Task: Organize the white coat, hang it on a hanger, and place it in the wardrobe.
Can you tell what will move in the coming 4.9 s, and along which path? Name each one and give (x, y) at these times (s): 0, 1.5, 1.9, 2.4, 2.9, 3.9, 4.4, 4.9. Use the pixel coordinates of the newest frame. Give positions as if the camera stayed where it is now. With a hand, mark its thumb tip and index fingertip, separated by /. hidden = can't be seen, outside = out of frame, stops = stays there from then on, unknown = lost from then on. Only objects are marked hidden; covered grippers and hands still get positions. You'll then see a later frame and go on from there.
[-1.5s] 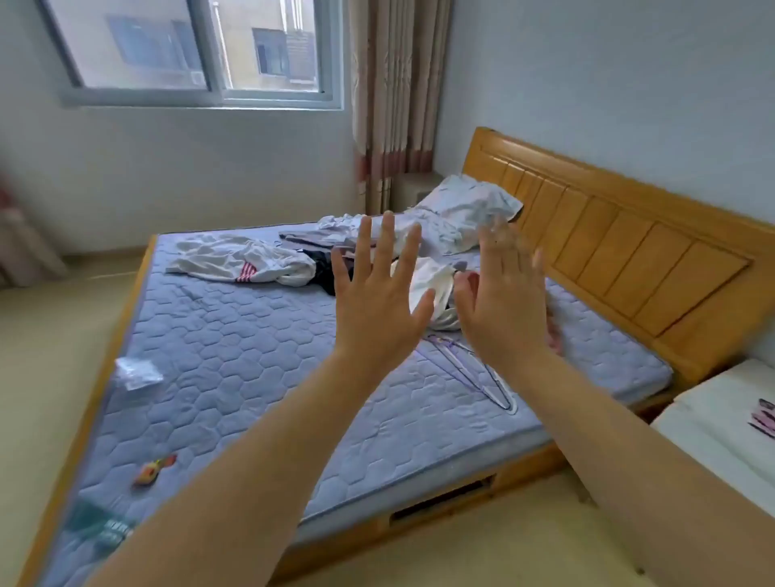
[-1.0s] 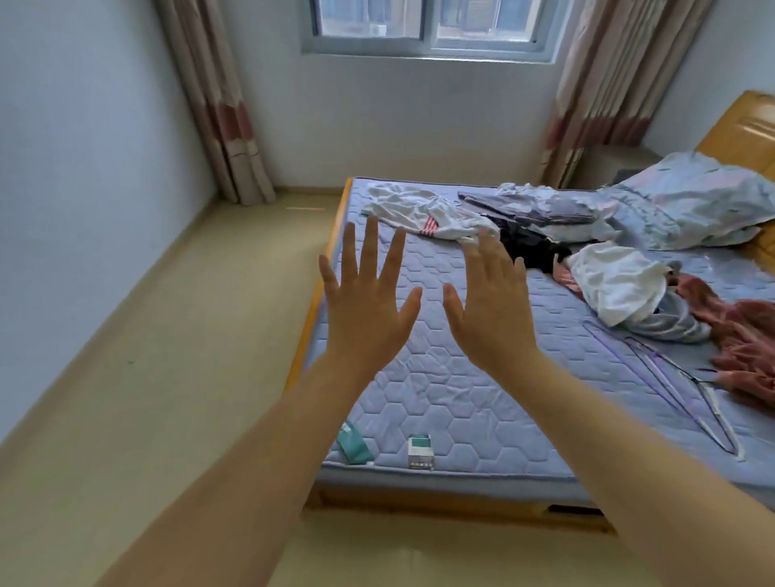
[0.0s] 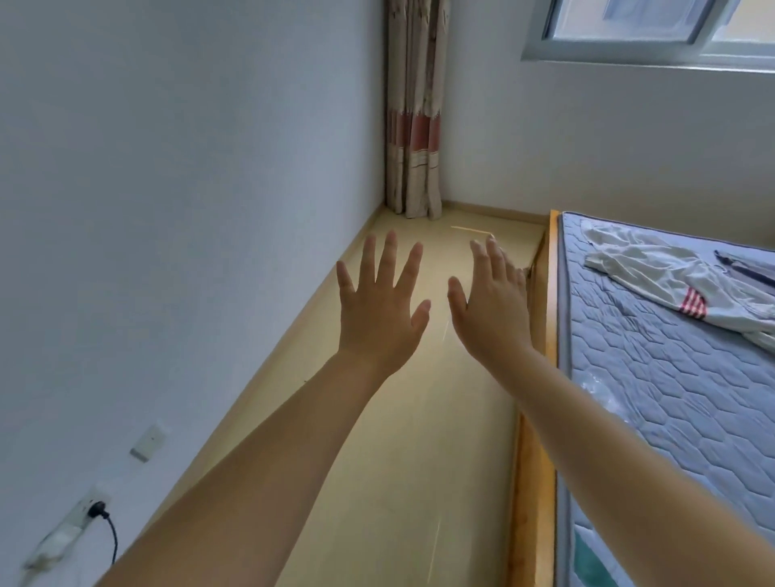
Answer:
white hooded jacket with red stripes: (678, 281) (678, 281) (678, 281) (678, 281) (662, 280) (664, 266) (663, 281) (657, 265)
left hand: (428, 292)/(413, 237) (518, 130)/(523, 110) (557, 131)/(564, 118) (602, 192)/(608, 186) (597, 229)/(592, 235) (609, 228)/(621, 222) (600, 242)/(617, 244) (597, 224)/(607, 231)
right hand: (453, 278)/(473, 242) (531, 129)/(547, 126) (563, 136)/(578, 134) (609, 199)/(623, 204) (617, 257)/(612, 272) (618, 237)/(616, 238) (635, 234)/(622, 265) (618, 231)/(620, 238)

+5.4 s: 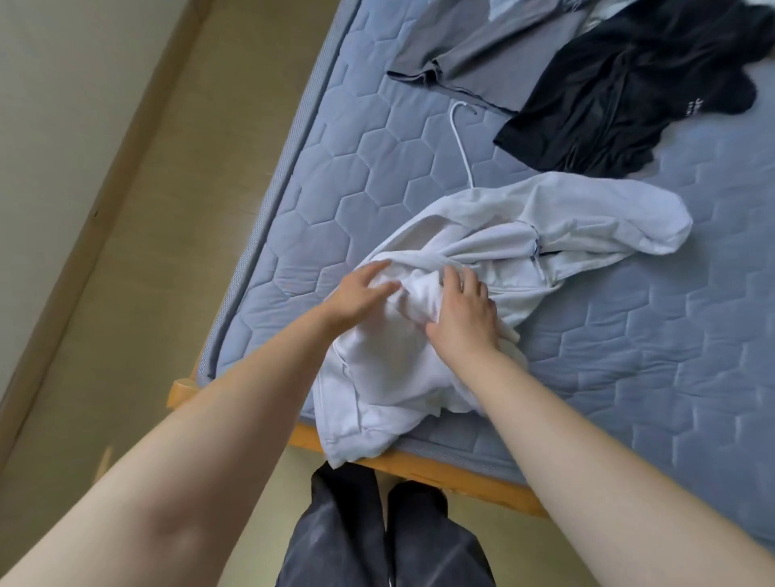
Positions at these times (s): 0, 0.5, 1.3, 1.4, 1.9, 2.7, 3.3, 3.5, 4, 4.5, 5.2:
white hooded jacket with red stripes: (472, 278) (468, 286) (475, 283) (472, 276) (544, 257) outside outside outside outside outside outside
left hand: (403, 285)/(392, 262) (404, 332)/(390, 254) (406, 294)/(421, 275) (398, 285)/(422, 258) (704, 158)/(719, 62) unknown
right hand: (433, 316)/(447, 267) (420, 320)/(440, 245) (448, 302)/(454, 243) (448, 293)/(461, 244) outside unknown

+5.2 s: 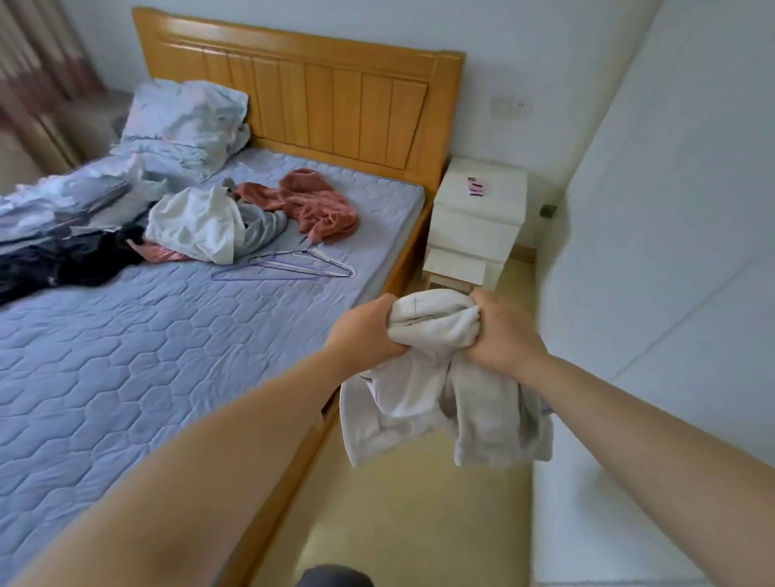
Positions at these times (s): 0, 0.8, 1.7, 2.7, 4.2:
white hooded jacket with red stripes: (438, 381) (225, 258) (250, 302) (252, 305) (262, 297)
left hand: (413, 337)/(398, 313) (229, 272)/(210, 271) (267, 328)/(242, 339) (264, 335)/(253, 338) (231, 304)/(231, 302)
right hand: (464, 332)/(474, 319) (237, 224)/(213, 223) (270, 296)/(285, 305) (282, 315)/(276, 294) (273, 264)/(267, 262)

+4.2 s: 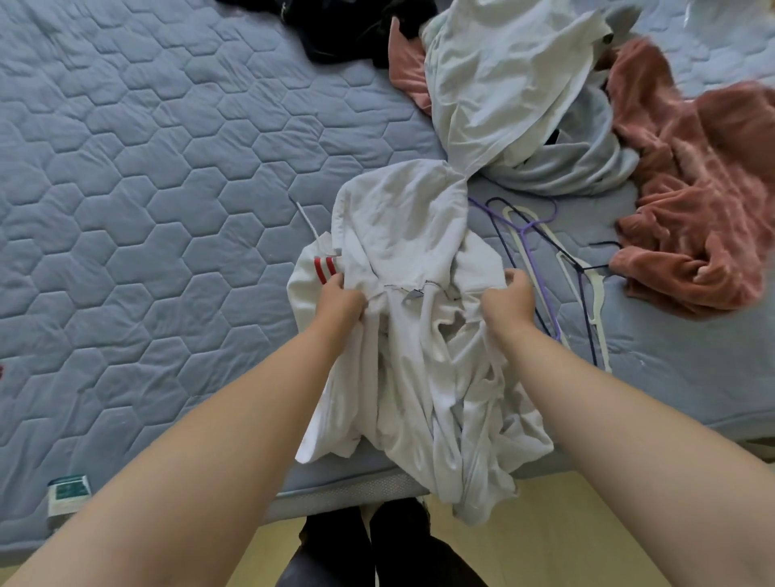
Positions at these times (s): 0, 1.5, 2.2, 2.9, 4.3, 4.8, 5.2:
white hooded jacket with red stripes: (412, 333) hidden (293, 121) (351, 231) (367, 259) (355, 250) (337, 239)

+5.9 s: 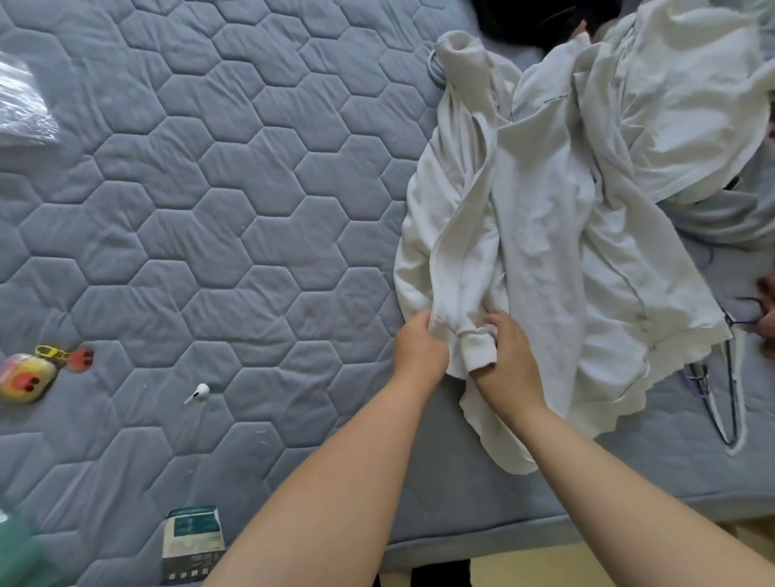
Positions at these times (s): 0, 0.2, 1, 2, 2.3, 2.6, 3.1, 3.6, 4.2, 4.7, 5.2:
white hooded jacket with red stripes: (539, 248) (548, 252) (554, 284) (548, 294) (569, 288) (557, 291) (560, 303) (563, 300) (567, 305) (570, 296) (593, 287)
left hand: (433, 339)/(450, 328) (436, 326)/(449, 332) (410, 353)/(417, 327) (444, 349)/(436, 347) (352, 301)/(332, 277) (452, 408)/(417, 384) (422, 426)/(421, 412) (452, 447)/(429, 427) (468, 431)/(473, 382) (603, 416)/(607, 402) (609, 401)/(613, 380)
right hand: (463, 350)/(473, 332) (519, 365)/(510, 365) (446, 455)/(425, 420) (497, 411)/(510, 408) (548, 393)/(547, 394) (517, 410)/(521, 413) (552, 399)/(548, 403) (602, 418)/(603, 413) (577, 452)/(585, 434) (665, 386)/(649, 393) (702, 340)/(701, 343)

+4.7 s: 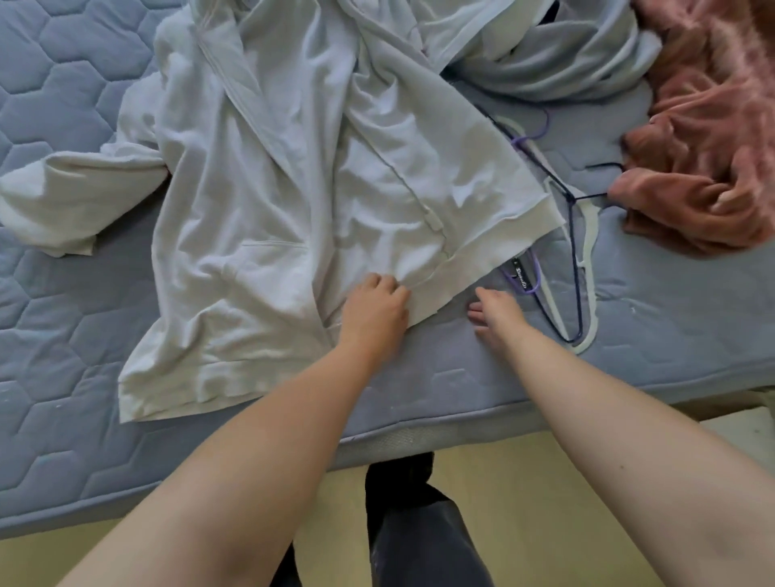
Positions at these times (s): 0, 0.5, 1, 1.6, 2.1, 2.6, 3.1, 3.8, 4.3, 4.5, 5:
white hooded jacket with red stripes: (321, 200) (329, 183) (329, 195) (352, 192) (362, 194) (362, 199) (369, 200) (345, 189) (305, 193) (308, 196) (311, 192)
left hand: (389, 328)/(391, 312) (388, 311)/(402, 288) (414, 369)/(414, 354) (462, 352)/(467, 308) (472, 359)/(480, 341) (468, 364)/(479, 341) (463, 371)/(477, 336) (408, 318)/(417, 306) (316, 312)/(327, 296) (314, 315)/(329, 303) (344, 317)/(339, 291)
right hand: (470, 285)/(473, 296) (492, 223)/(489, 227) (537, 324)/(528, 339) (615, 244)/(621, 266) (597, 291)/(584, 313) (559, 289)/(564, 285) (619, 282)/(623, 301) (530, 243)/(544, 248) (394, 366)/(365, 337) (379, 340)/(384, 333) (473, 312)/(474, 301)

